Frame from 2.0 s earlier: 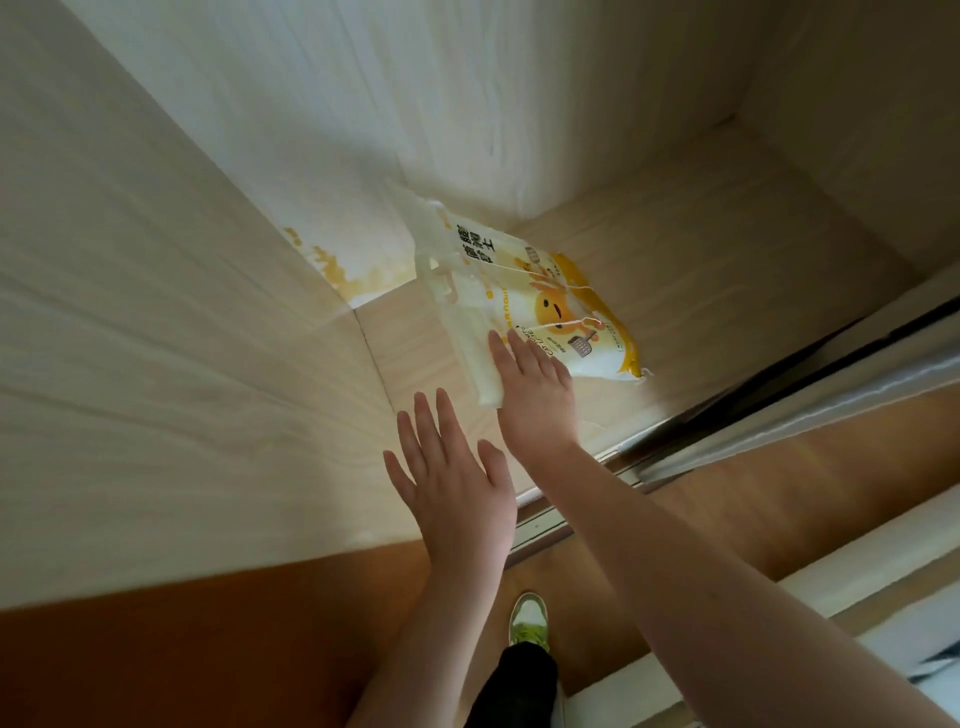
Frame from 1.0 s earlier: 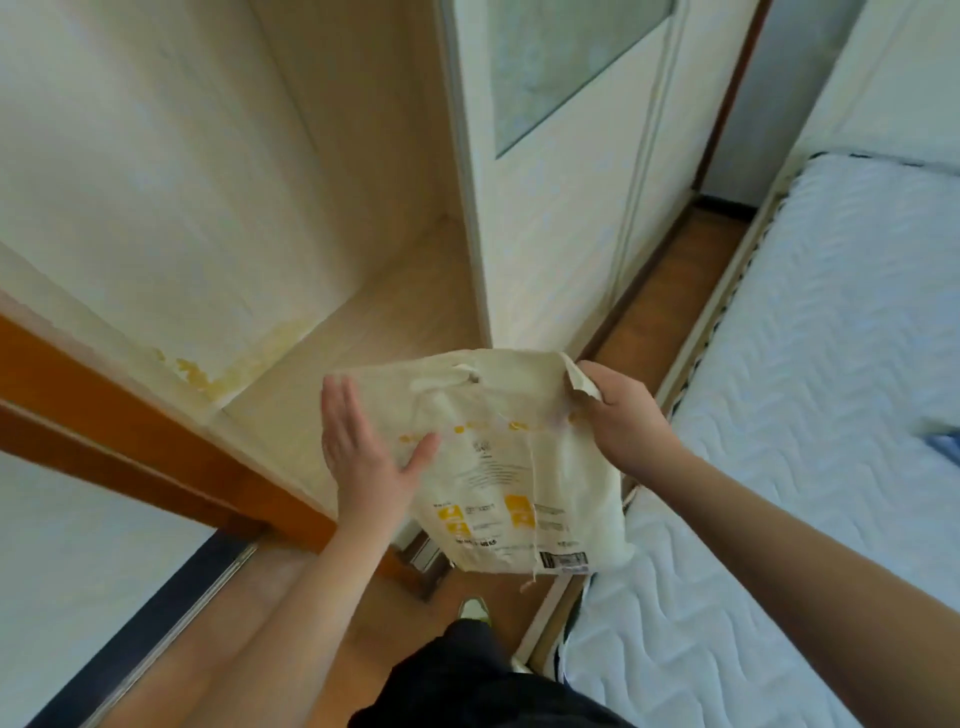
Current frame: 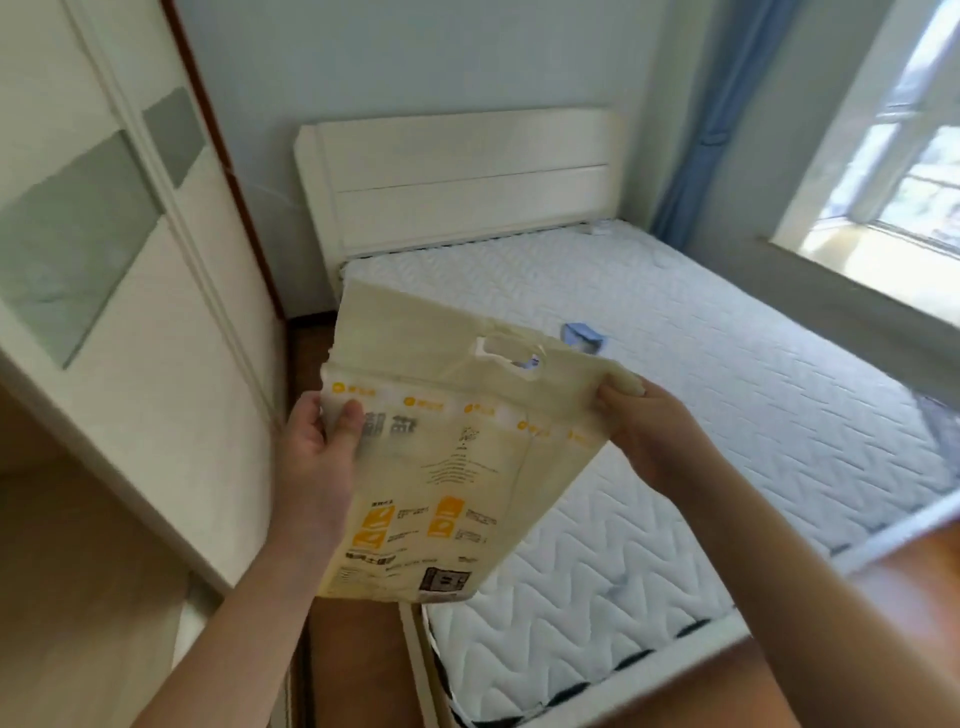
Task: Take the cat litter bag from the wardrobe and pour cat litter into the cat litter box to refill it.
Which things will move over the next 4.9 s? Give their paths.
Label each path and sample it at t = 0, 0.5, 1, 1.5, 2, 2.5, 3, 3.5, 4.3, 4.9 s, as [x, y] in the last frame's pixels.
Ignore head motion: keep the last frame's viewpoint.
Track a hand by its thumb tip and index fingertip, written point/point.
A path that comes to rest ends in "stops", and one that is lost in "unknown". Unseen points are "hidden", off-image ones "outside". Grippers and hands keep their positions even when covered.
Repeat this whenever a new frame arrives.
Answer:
white and yellow cat litter bag: [447, 462] [768, 516] outside outside outside outside outside outside outside outside
left hand: [359, 395]/[361, 412] [708, 400]/[693, 427] outside outside outside outside outside outside outside outside
right hand: [599, 391]/[582, 376] outside outside outside outside outside outside outside outside outside

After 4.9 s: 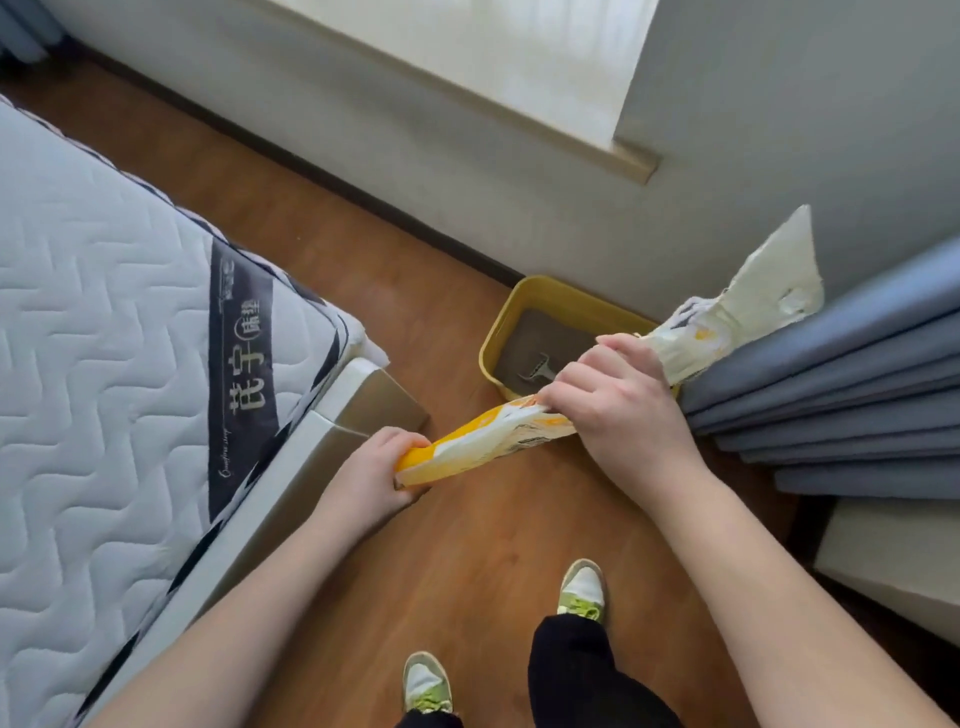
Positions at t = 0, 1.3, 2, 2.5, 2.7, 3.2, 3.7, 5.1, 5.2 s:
white and yellow cat litter bag: [578, 398] [506, 421] [517, 399] [517, 406] [514, 409] [504, 409] [513, 387] [540, 391] [536, 392]
left hand: [424, 491]/[430, 453] [434, 405]/[427, 413] [450, 392]/[441, 368] [445, 384]/[443, 377] [439, 379]/[440, 371] [435, 370]/[435, 360] [458, 341]/[459, 330] [473, 365]/[474, 353] [472, 359]/[474, 351]
right hand: [560, 406]/[551, 402] [497, 379]/[499, 373] [518, 363]/[515, 365] [527, 367]/[524, 364] [524, 369]/[519, 367] [523, 366]/[523, 355] [549, 349]/[550, 341] [530, 344]/[524, 345] [534, 345]/[529, 344]

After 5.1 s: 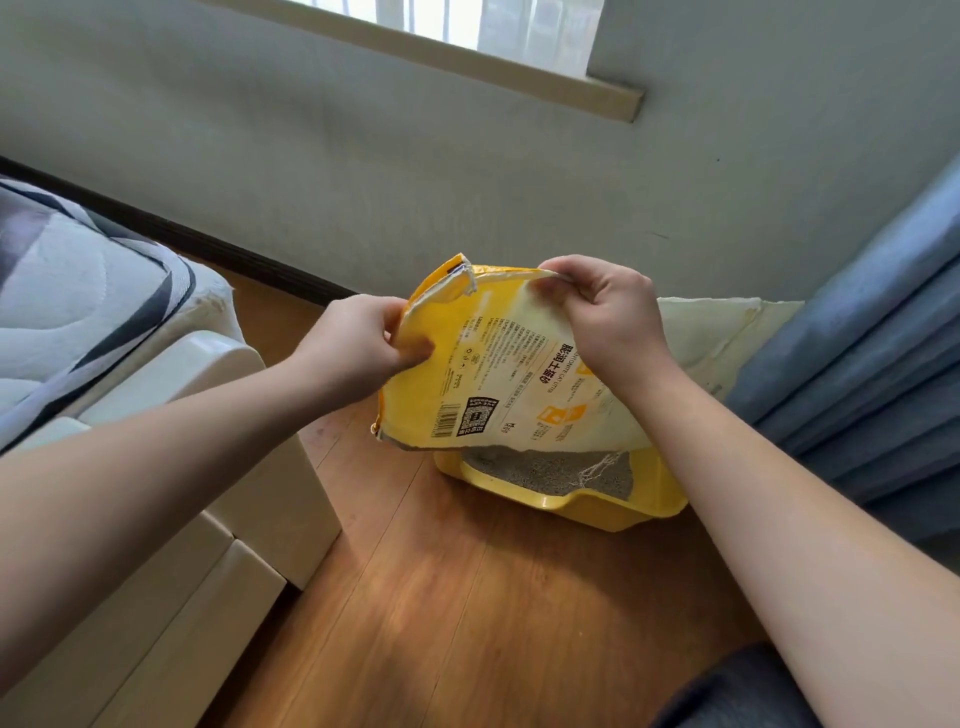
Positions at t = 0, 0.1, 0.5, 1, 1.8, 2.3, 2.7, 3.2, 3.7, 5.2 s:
white and yellow cat litter bag: [558, 368] [553, 367] [519, 359] [517, 349] [535, 331] [526, 321] [528, 328] [519, 316] [528, 335] [538, 357]
left hand: [436, 344]/[436, 327] [436, 327]/[437, 319] [426, 298]/[423, 303] [420, 278]/[417, 278] [436, 256]/[429, 256] [417, 236]/[414, 240] [423, 242]/[416, 244] [409, 232]/[402, 238] [422, 255]/[414, 247] [408, 317]/[402, 308]
right hand: [539, 272]/[529, 277] [548, 270]/[538, 273] [565, 290]/[560, 274] [625, 333]/[628, 332] [664, 323]/[660, 333] [652, 301]/[646, 303] [656, 307]/[651, 312] [648, 299]/[642, 309] [656, 309]/[655, 325] [645, 306]/[636, 303]

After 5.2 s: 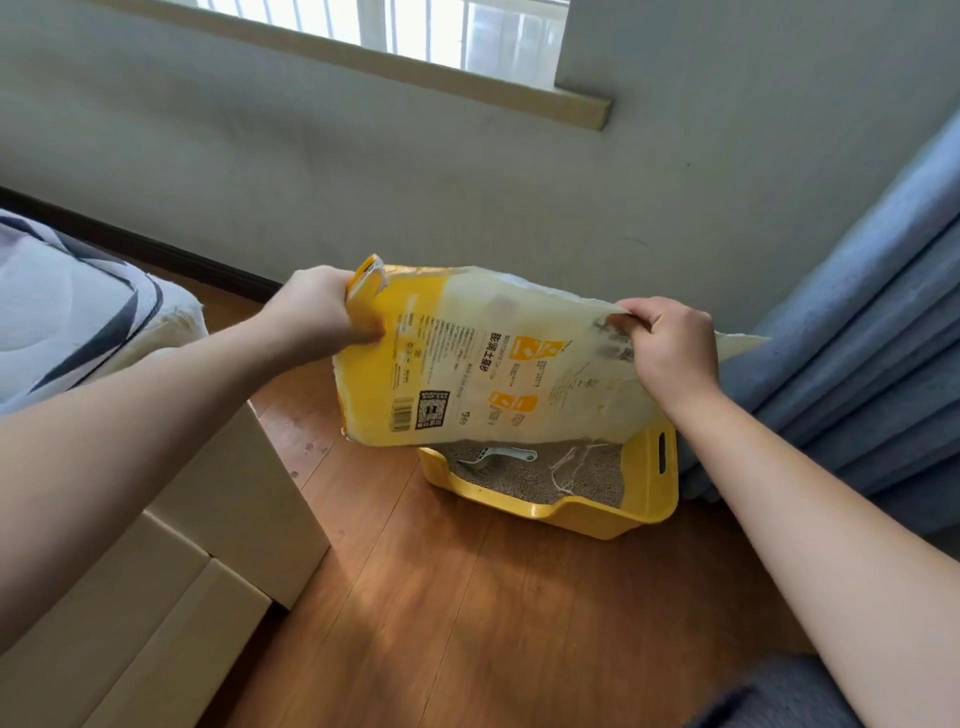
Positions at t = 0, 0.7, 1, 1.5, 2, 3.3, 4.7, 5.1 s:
white and yellow cat litter bag: [513, 365] [496, 431] [487, 433] [517, 368] [525, 328] [521, 303] hidden hidden
left hand: [382, 328]/[375, 320] [478, 420]/[477, 400] [513, 360]/[492, 384] [504, 305]/[502, 325] [487, 245]/[497, 278] [418, 283]/[419, 270] unknown
right hand: [618, 311]/[610, 308] [532, 354]/[521, 362] [529, 352]/[522, 359] [665, 270]/[747, 237] [650, 323]/[624, 332] [652, 292]/[650, 287] unknown

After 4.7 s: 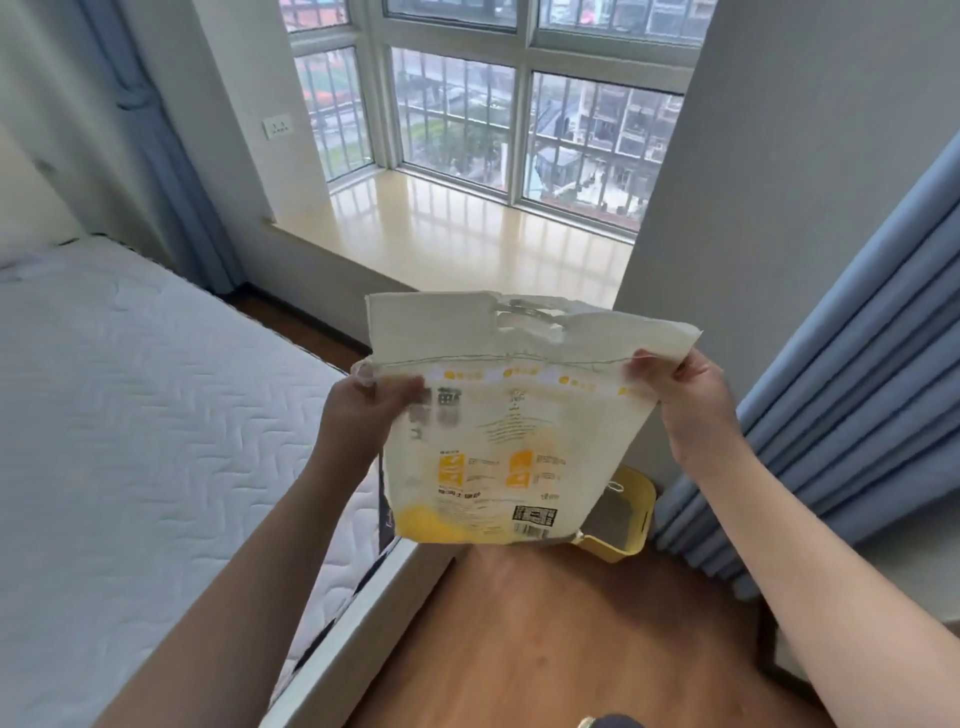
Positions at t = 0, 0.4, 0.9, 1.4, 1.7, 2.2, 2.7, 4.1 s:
white and yellow cat litter bag: [507, 425] [509, 457] [406, 606] outside hidden hidden hidden hidden
left hand: [424, 382]/[422, 380] [434, 415]/[388, 347] [276, 587]/[262, 604] unknown
right hand: [630, 362]/[633, 351] [604, 373]/[610, 367] [472, 469]/[469, 473] outside unknown

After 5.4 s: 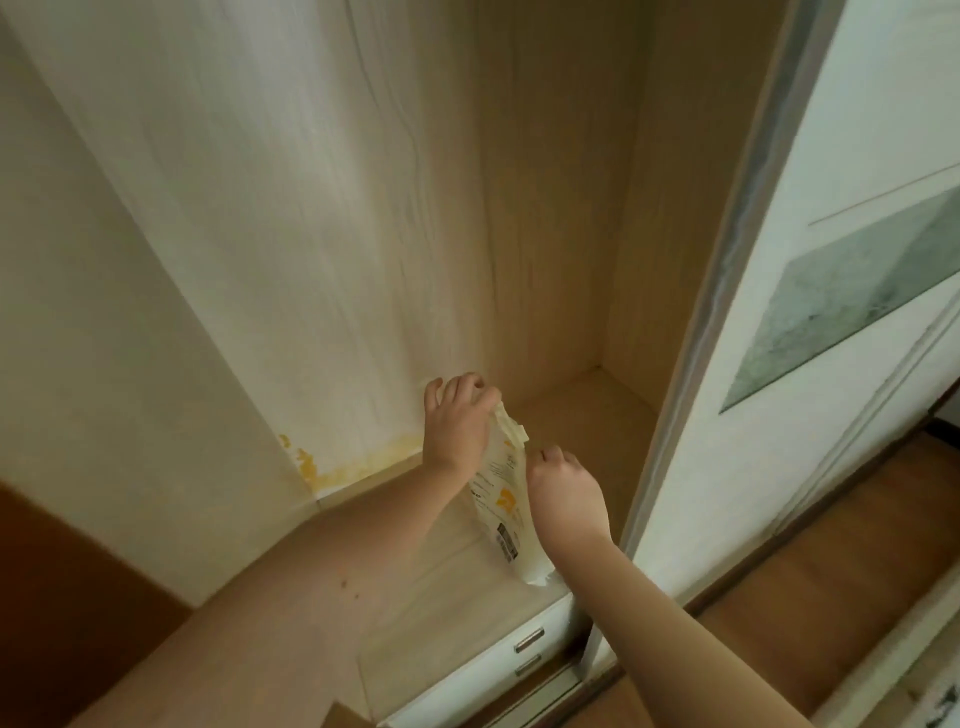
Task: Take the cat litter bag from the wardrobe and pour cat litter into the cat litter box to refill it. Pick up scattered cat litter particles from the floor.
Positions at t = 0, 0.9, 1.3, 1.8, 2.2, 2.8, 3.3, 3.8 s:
white and yellow cat litter bag: [507, 488] [493, 444] [490, 472] [384, 647] [384, 647] [384, 647] [384, 647] hidden
left hand: [465, 422]/[491, 407] [472, 382]/[485, 365] [466, 405]/[471, 395] [522, 501]/[522, 479] [578, 643]/[575, 582] outside unknown
right hand: [559, 524]/[541, 493] [545, 456]/[536, 422] [523, 473]/[529, 440] [592, 608]/[590, 572] outside outside unknown

